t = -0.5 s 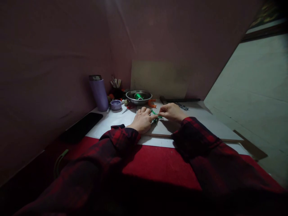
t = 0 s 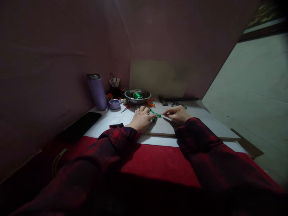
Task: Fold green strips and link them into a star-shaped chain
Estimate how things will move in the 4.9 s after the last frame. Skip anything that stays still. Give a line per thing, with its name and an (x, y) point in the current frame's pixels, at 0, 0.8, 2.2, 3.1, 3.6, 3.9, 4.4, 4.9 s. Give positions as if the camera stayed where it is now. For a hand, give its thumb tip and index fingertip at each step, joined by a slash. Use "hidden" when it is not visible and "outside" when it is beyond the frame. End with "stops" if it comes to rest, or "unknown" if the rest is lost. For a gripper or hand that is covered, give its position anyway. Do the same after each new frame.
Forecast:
left hand: (151, 118)/(157, 116) (152, 118)/(157, 116) (149, 116)/(156, 114) (134, 113)/(137, 106) (136, 112)/(140, 108) (137, 111)/(140, 109) (135, 108)/(137, 110) (136, 111)/(138, 110)

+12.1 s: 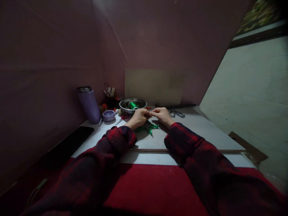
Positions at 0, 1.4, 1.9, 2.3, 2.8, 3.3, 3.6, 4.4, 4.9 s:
left hand: (149, 117)/(152, 118) (148, 122)/(150, 125) (147, 122)/(150, 125) (148, 123)/(152, 125) (145, 118)/(149, 121) (144, 118)/(145, 119) (144, 116)/(145, 117) (147, 117)/(146, 118) (144, 118)/(146, 118)
right hand: (150, 113)/(151, 115) (156, 121)/(152, 125) (157, 120)/(152, 124) (160, 117)/(154, 121) (157, 120)/(155, 124) (156, 124)/(151, 125) stops

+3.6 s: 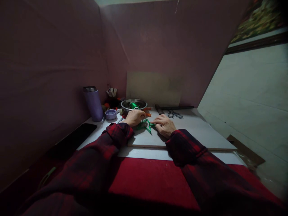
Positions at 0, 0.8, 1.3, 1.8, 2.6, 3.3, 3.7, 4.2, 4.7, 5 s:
left hand: (144, 116)/(145, 117) (147, 116)/(146, 117) (144, 117)/(146, 118) (144, 118)/(146, 119) (147, 115)/(147, 117) (143, 117)/(146, 118) (143, 118)/(145, 118) (141, 120)/(142, 120) stops
right hand: (156, 124)/(150, 124) (156, 124)/(150, 124) (156, 124)/(150, 124) (156, 124)/(150, 124) (155, 124)/(150, 125) (156, 124)/(150, 124) (160, 121)/(154, 119) (163, 123)/(158, 125) (161, 124)/(158, 123) (158, 123)/(158, 125)

